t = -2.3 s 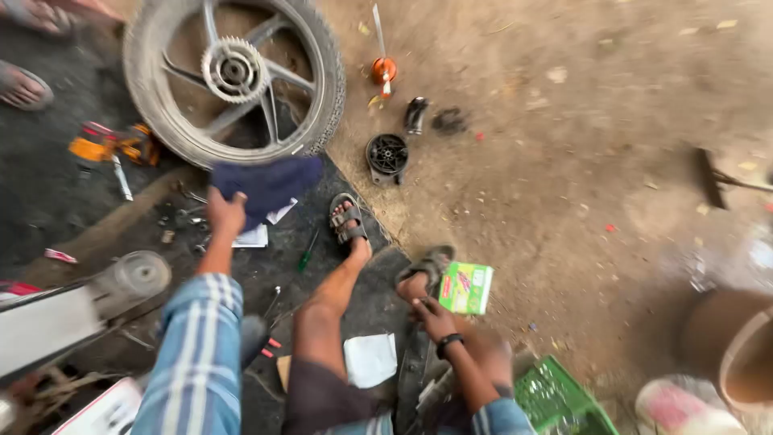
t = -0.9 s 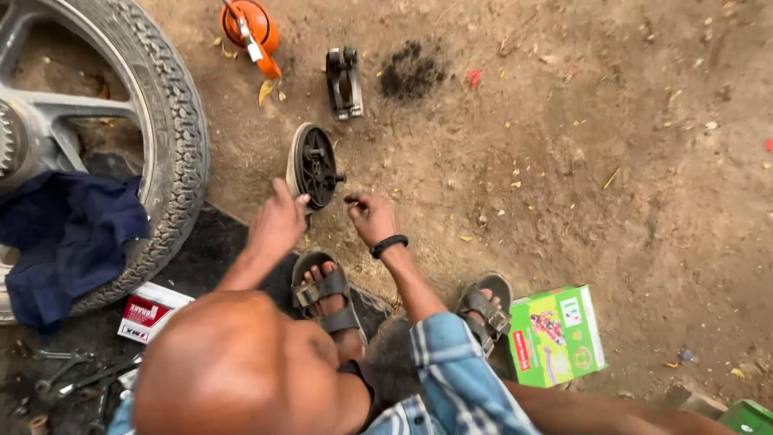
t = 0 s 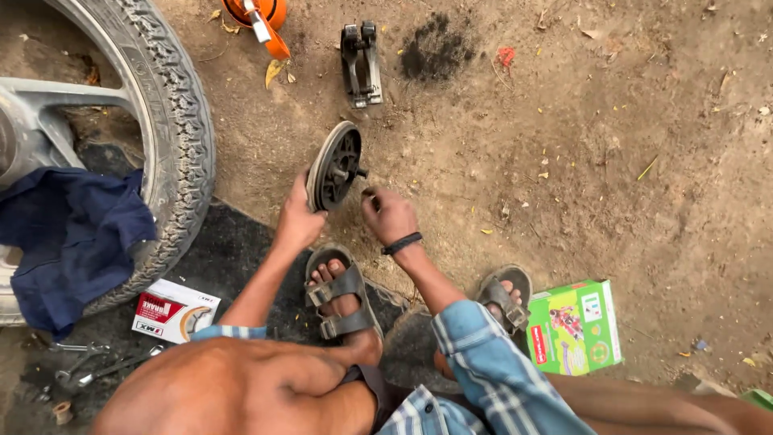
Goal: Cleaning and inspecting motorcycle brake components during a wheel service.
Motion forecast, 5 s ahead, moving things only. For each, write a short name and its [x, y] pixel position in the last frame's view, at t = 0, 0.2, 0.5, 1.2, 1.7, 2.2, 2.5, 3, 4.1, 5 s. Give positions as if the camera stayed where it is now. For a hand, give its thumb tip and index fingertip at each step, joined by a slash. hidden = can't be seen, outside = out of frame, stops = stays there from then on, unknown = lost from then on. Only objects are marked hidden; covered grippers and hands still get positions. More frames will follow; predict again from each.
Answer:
round brake backing plate: [336, 166] [343, 162] [341, 164] [330, 159] [339, 169] [339, 169] [333, 182] [335, 180] [327, 179] [330, 176]
small dark piece of sandpaper: [370, 196] [364, 190] [366, 195] [359, 191] [358, 210] [357, 209] [359, 221] [356, 219] hidden hidden
left hand: [325, 209]/[306, 163] [326, 205]/[317, 156] [322, 204]/[316, 158] [318, 208]/[313, 160] [320, 209]/[313, 164] [332, 209]/[317, 162] [333, 224]/[310, 193] [334, 220]/[321, 192] [322, 218]/[304, 191] [333, 219]/[319, 186]
right hand: [362, 205]/[365, 198] [362, 199]/[363, 189] [359, 203]/[357, 191] [362, 190]/[362, 184] [366, 203]/[358, 198] [350, 211]/[348, 205] [356, 219]/[351, 212] [357, 213]/[357, 210] [351, 214]/[349, 209] [354, 212]/[349, 209]

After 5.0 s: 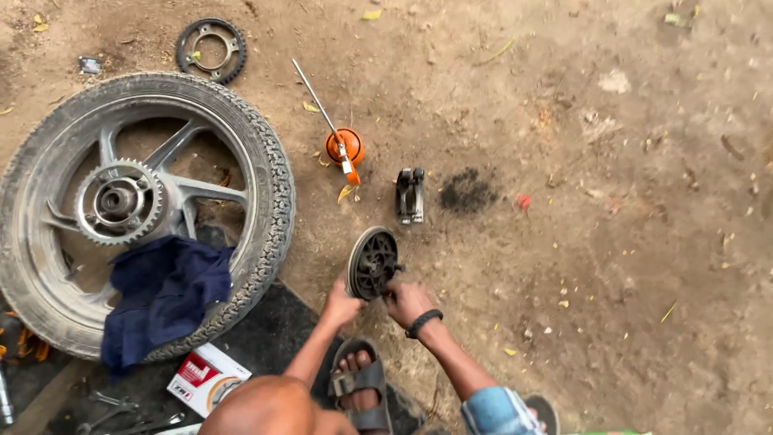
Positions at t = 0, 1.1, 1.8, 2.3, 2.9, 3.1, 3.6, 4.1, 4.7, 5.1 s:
round brake backing plate: [373, 262] [377, 250] [389, 245] [389, 246] [391, 243] [390, 246] [389, 244] [392, 245] [387, 240] [389, 239]
small dark piece of sandpaper: hidden [411, 249] [417, 244] [421, 246] [404, 268] [406, 270] [392, 258] [392, 269] [401, 255] [400, 242]
left hand: [368, 301]/[362, 272] [361, 287]/[360, 253] [371, 271]/[373, 241] [374, 274]/[371, 236] [377, 270]/[373, 240] [380, 275]/[373, 241] [380, 269]/[375, 240] [378, 272]/[376, 241] [374, 266]/[378, 235] [380, 267]/[380, 235]
right hand: [388, 296]/[384, 294] [414, 248]/[405, 248] [417, 247]/[415, 241] [423, 250]/[419, 245] [408, 272]/[405, 267] [415, 272]/[410, 267] [393, 260]/[396, 252] [392, 272]/[396, 271] [398, 259]/[400, 253] [403, 243]/[403, 241]

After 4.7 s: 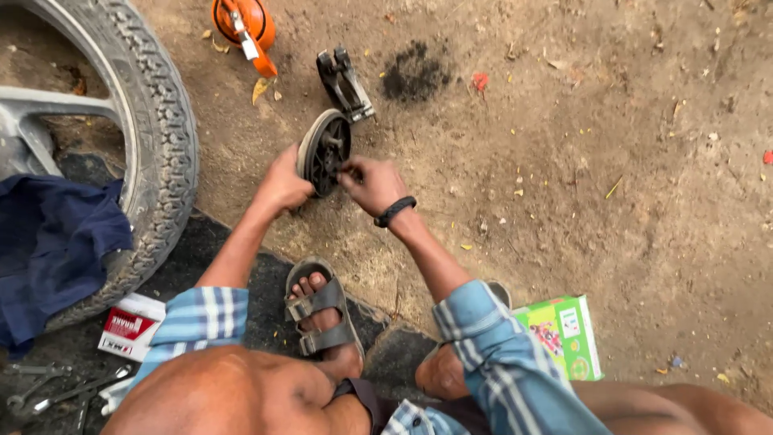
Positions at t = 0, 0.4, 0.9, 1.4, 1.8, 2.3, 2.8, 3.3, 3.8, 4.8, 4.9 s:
small dark piece of sandpaper: [345, 170] [341, 153] [386, 120] [339, 156] [335, 164] [344, 150] [352, 165] [341, 171] [365, 145] [347, 121] [342, 131]
left hand: [314, 185]/[312, 146] [322, 186]/[315, 146] [319, 187]/[315, 142] [327, 181]/[320, 151] [321, 184]/[313, 142] [332, 181]/[321, 155] [327, 184]/[321, 150] [327, 178]/[318, 145] [320, 186]/[313, 157] [311, 193]/[309, 156] [312, 192]/[308, 150]
right hand: [342, 176]/[343, 167] [345, 154]/[345, 151] [382, 130]/[380, 117] [339, 161]/[337, 156] [342, 166]/[336, 156] [347, 158]/[347, 156] [351, 161]/[351, 155] [338, 174]/[337, 170] [355, 152]/[363, 136] [349, 126]/[355, 126] [346, 135]/[354, 137]

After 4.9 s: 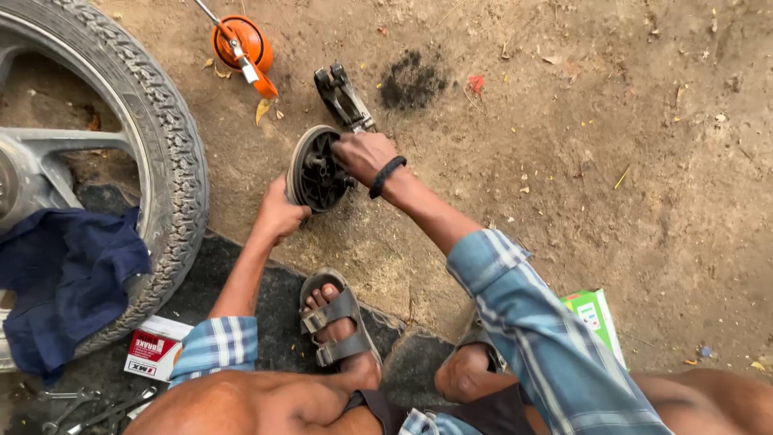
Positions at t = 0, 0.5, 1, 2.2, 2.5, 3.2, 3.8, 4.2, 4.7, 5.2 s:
small dark piece of sandpaper: [335, 147] [342, 138] [354, 147] [353, 161] [350, 163] [348, 164] [353, 166] [344, 182] stops
right hand: [339, 150]/[347, 152] [346, 135]/[348, 139] [356, 151]/[354, 143] [354, 162]/[349, 160] [355, 165]/[348, 162] [355, 166]/[347, 158] [352, 168]/[350, 166] [352, 178]/[354, 187] [356, 182]/[351, 186] [345, 189]/[348, 185]

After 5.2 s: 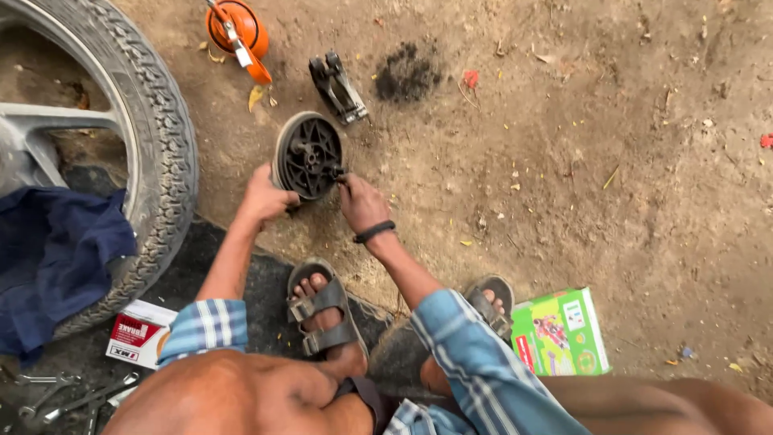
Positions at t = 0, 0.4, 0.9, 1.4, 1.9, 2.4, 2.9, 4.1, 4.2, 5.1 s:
round brake backing plate: [308, 156] [306, 154] [305, 153] [301, 153] [302, 153] [304, 151] [303, 151] [385, 140] [412, 132] [422, 177]
small dark piece of sandpaper: [341, 180] [332, 182] [327, 170] [331, 181] [336, 179] [332, 178] [351, 165] [473, 168] [479, 171] [453, 174]
left hand: [298, 198]/[294, 174] [299, 199]/[294, 171] [297, 196]/[294, 172] [295, 197]/[290, 173] [296, 198]/[290, 171] [296, 196]/[292, 170] [299, 197]/[292, 177] [377, 173]/[386, 181] [395, 174]/[398, 182] [389, 218]/[412, 227]
right hand: [343, 184]/[346, 179] [332, 187]/[332, 183] [329, 177]/[331, 175] [332, 187]/[333, 186] [340, 182]/[337, 178] [330, 185]/[328, 178] [345, 169]/[349, 164] [475, 172]/[473, 169] [482, 172]/[480, 171] [464, 172]/[455, 171]

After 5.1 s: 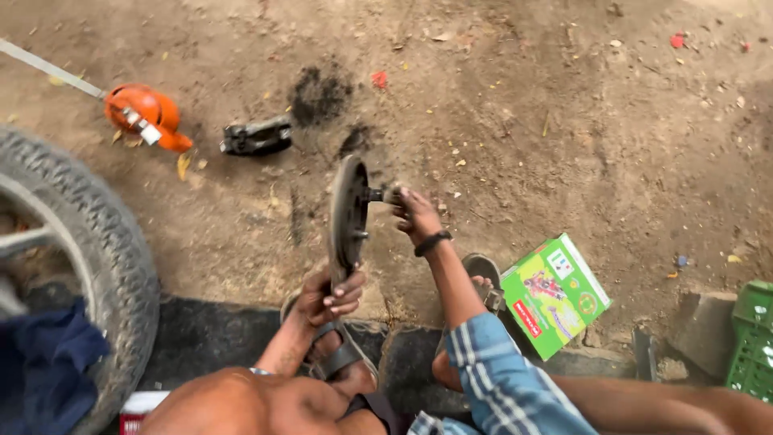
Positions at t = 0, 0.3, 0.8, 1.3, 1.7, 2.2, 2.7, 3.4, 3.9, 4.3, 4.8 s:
round brake backing plate: [349, 217] [270, 263] [257, 255] [260, 269] [251, 254] [256, 257] [279, 229] [277, 227] [269, 234] [270, 230] [252, 248]
small dark piece of sandpaper: [395, 196] hidden hidden hidden [309, 269] [313, 251] [321, 237] [313, 230] [312, 253] [306, 262] [301, 262]
left hand: [329, 267]/[356, 266] [277, 321]/[309, 313] [174, 316]/[245, 274] [204, 298]/[257, 267] [229, 284]/[241, 263] [246, 247]/[220, 232] [275, 226]/[255, 194] [275, 228]/[253, 201] [265, 227]/[247, 201] [267, 225]/[249, 198] [234, 246]/[209, 224]
right hand: [404, 191]/[396, 191] [323, 240]/[311, 231] [317, 233]/[312, 226] [317, 229]/[311, 229] [308, 277]/[299, 262] [313, 256]/[309, 248] [319, 240]/[322, 236] [313, 231]/[312, 229] [310, 256]/[307, 254] [299, 267]/[294, 263] [298, 263]/[299, 259]

